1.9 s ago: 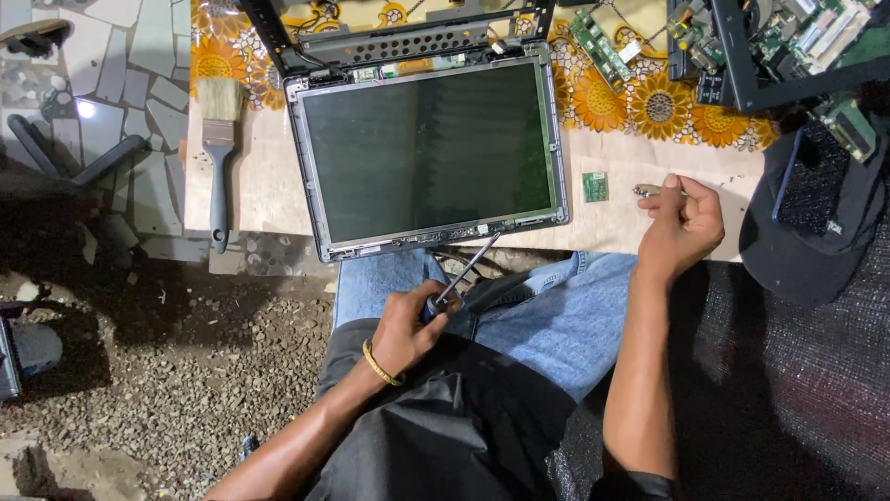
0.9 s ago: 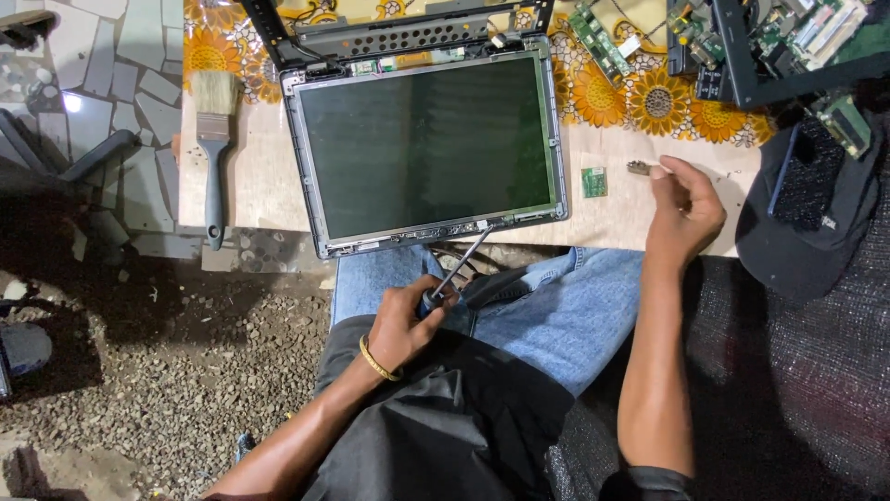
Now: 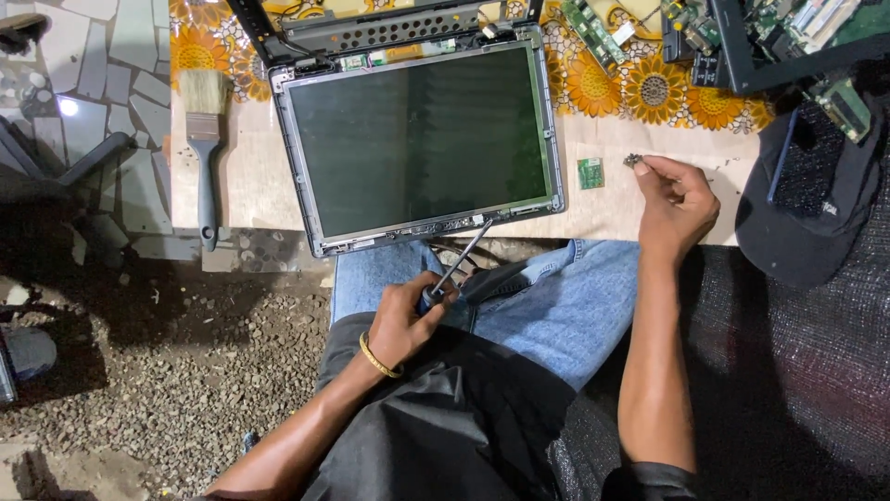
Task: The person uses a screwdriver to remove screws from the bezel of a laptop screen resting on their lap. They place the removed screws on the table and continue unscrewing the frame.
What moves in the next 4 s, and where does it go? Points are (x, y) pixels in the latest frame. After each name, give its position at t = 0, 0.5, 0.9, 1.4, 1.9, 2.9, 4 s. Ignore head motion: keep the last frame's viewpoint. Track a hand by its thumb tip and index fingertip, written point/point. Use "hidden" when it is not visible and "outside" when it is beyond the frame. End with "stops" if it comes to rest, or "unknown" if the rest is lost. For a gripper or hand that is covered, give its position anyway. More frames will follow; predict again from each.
blue-handled screwdriver: (449, 273) (455, 273) (450, 277) (455, 278) (452, 266) (545, 244) (510, 251)
left hand: (453, 303)/(451, 297) (459, 306)/(457, 298) (454, 306)/(451, 297) (453, 302)/(452, 301) (453, 296)/(452, 288) (519, 288)/(523, 248) (489, 293)/(489, 262)
right hand: (638, 167)/(647, 160) (655, 168)/(652, 166) (653, 186)/(652, 183) (674, 183)/(692, 179) (682, 180)/(688, 173) (635, 158)/(647, 146) (574, 170)/(580, 162)

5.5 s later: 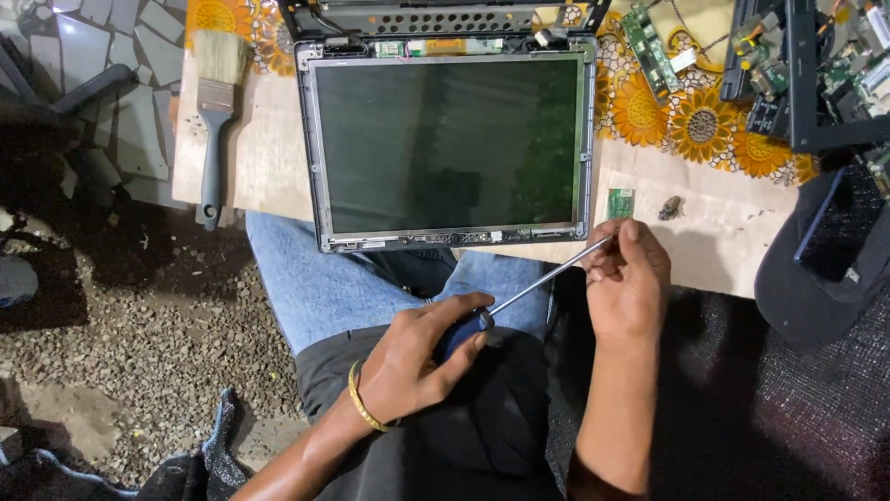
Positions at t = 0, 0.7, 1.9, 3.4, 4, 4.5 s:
blue-handled screwdriver: (517, 298) (506, 302) (474, 304) (507, 299) (512, 313) (508, 308)
small brownish magnet with screws: (670, 209) (670, 209) (670, 208) (585, 391) (586, 377) (580, 401)
left hand: (483, 340)/(494, 300) (473, 346)/(482, 304) (449, 341)/(459, 306) (533, 401)/(535, 379) (537, 420)/(531, 415) (537, 424)/(524, 394)
right hand: (623, 226)/(612, 233) (613, 226)/(601, 237) (651, 214)/(683, 192) (560, 418)/(596, 332) (600, 417)/(582, 335) (629, 407)/(588, 341)

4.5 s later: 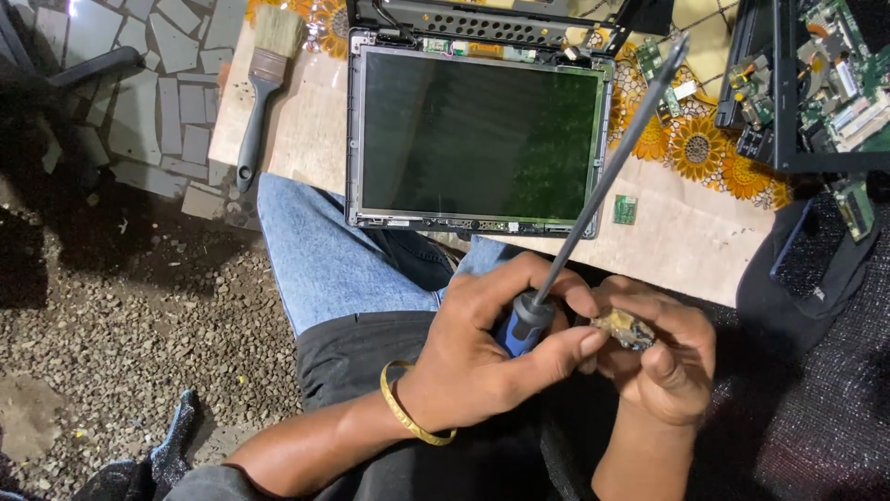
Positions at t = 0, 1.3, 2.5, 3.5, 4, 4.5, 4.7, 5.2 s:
blue-handled screwdriver: (574, 235) (546, 215) (578, 234) (580, 233) (610, 242) (508, 236) (509, 236) (474, 227)
small brownish magnet with screws: (624, 330) (609, 304) (599, 291) (598, 301) (594, 294) (638, 259) (685, 219) (696, 215)
left hand: (597, 334)/(582, 313) (581, 293)/(574, 299) (583, 303)/(579, 299) (586, 301)/(574, 303) (563, 313)/(571, 289) (539, 314)/(532, 324) (534, 324)/(535, 334) (508, 294)/(501, 310)
right hand: (654, 355)/(615, 301) (606, 324)/(616, 283) (591, 297)/(609, 272) (583, 307)/(605, 279) (582, 295)/(599, 280) (618, 267)/(652, 246) (667, 219)/(698, 212) (678, 226)/(702, 212)

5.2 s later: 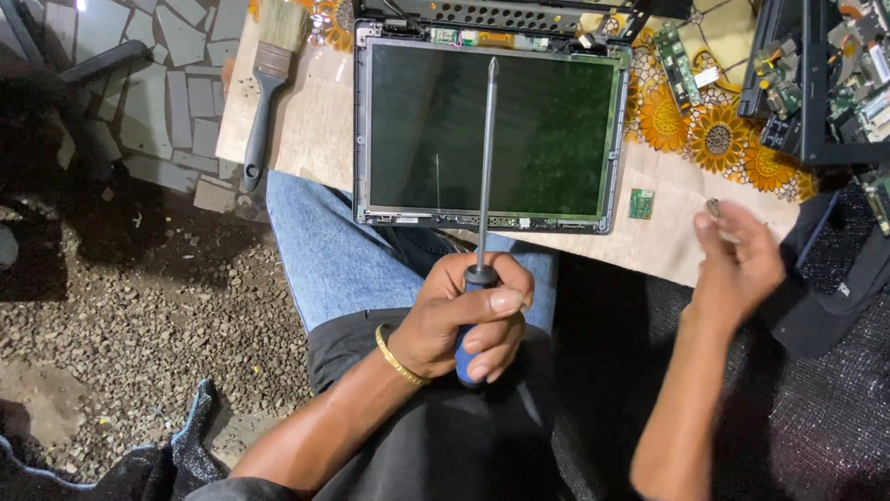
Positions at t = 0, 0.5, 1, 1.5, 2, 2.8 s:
blue-handled screwdriver: (483, 230) (471, 216) (492, 215) (513, 270) (519, 287) (508, 297)
left hand: (518, 299)/(511, 315) (515, 245)/(517, 248) (502, 261)/(494, 250) (484, 322)/(495, 302) (493, 331)/(504, 310) (481, 337)/(498, 304)
right hand: (696, 220)/(722, 206) (524, 248)/(524, 238) (580, 215)/(577, 209) (602, 205)/(613, 187) (634, 208)/(623, 221) (608, 234)/(616, 236)

